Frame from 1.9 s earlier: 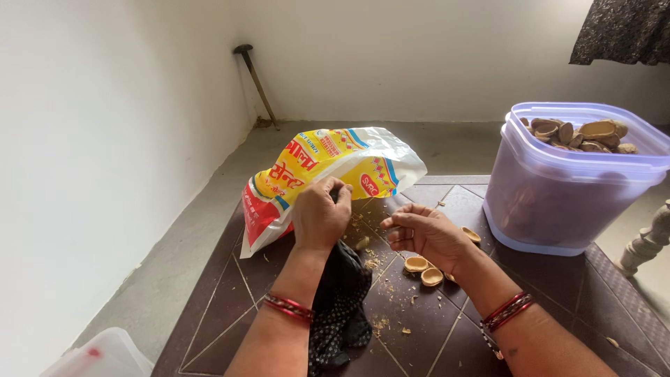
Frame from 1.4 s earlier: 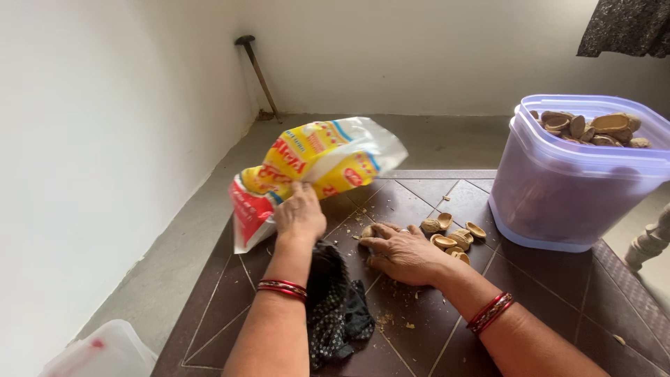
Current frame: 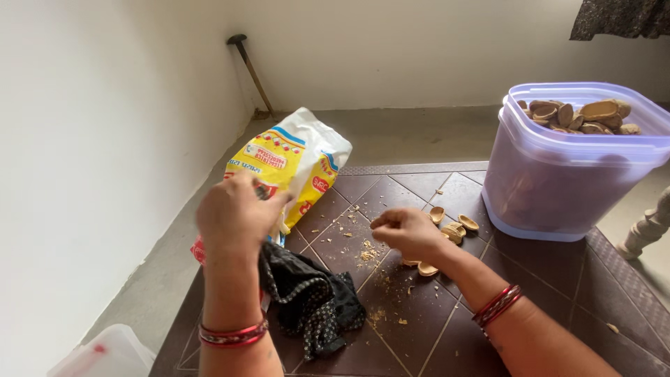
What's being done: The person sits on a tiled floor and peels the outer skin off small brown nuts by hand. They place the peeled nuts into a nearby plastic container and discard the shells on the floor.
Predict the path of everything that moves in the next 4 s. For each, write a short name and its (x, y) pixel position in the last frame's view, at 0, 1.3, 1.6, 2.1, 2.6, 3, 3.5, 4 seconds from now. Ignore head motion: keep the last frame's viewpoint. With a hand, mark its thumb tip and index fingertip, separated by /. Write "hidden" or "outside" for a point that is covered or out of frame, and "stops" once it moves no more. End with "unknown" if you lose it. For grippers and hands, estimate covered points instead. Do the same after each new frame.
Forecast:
yellow, red and white plastic bag: (277, 178) (264, 211) stops
black dotted cloth: (314, 302) (338, 291) (342, 286) (335, 291) (344, 297) (347, 293) (347, 287) (346, 285)
left hand: (291, 193)/(263, 188) (388, 205)/(390, 200) (383, 216)/(387, 214) (376, 227)/(376, 231) (377, 210)/(369, 211) (377, 212)/(372, 215) (390, 219)/(380, 223) (390, 213)/(377, 198)
right hand: (377, 236)/(376, 229) (404, 206)/(391, 195) (394, 219)/(384, 203) (385, 228)/(376, 219) (388, 224)/(384, 211) (394, 219)/(388, 207) (395, 221)/(386, 210) (408, 214)/(397, 200)

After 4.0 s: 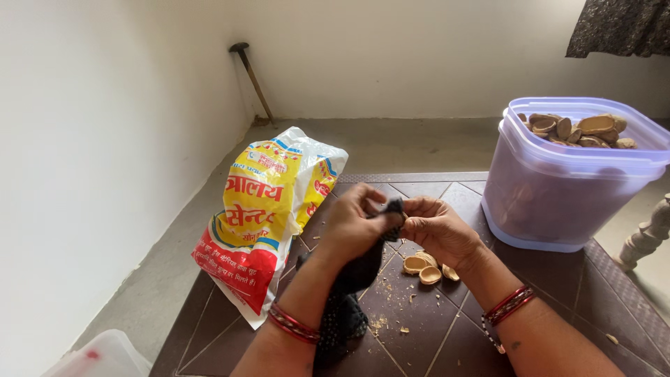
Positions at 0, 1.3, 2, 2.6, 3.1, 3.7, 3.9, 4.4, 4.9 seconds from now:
black dotted cloth: (351, 288) (359, 280) (357, 290) (352, 278) (358, 277) (355, 288) (352, 296) stops
brown nut shell half: (403, 217) (389, 216) (395, 215) (465, 167) (538, 118) stops
brown nut shell half: (441, 220) (441, 220) (441, 220) (441, 220) (444, 219) (400, 213) (395, 214) stops
left hand: (394, 217)/(381, 202) (381, 191)/(388, 207) (398, 197)/(384, 215) (377, 202)/(377, 186) (380, 197)/(381, 189) (389, 207)/(390, 203) (390, 204)/(389, 199) (380, 204)/(375, 205) (380, 207)/(375, 207)
right hand: (411, 219)/(400, 204) (400, 216)/(397, 213) (396, 213)/(399, 215) (530, 120)/(527, 115) (438, 214)/(447, 213) (411, 201)/(406, 203) (404, 208)/(393, 197) (398, 208)/(383, 202) (398, 209)/(383, 204)

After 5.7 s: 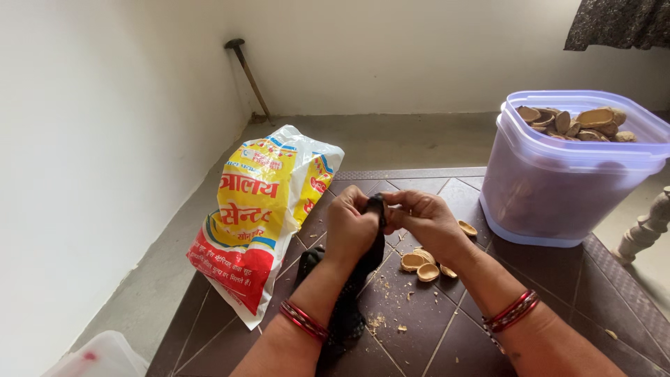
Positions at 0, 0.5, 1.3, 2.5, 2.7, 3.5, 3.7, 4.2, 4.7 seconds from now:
black dotted cloth: (351, 285) (339, 277) (350, 288) (353, 288) (354, 290) (356, 291) (356, 291) (353, 290) (353, 284)
left hand: (378, 203)/(370, 211) (345, 200)/(341, 198) (364, 203)/(358, 199) (395, 224)/(387, 207) (388, 219)/(384, 201) (391, 219)/(390, 206) (396, 221)/(394, 205) (392, 219)/(385, 208) (398, 218)/(385, 204)
right hand: (391, 212)/(381, 199) (406, 200)/(387, 193) (391, 207)/(375, 204) (399, 208)/(389, 208) (398, 209)/(392, 210) (393, 205)/(390, 213) (397, 204)/(395, 211) (390, 213)/(394, 210) (417, 202)/(419, 212)

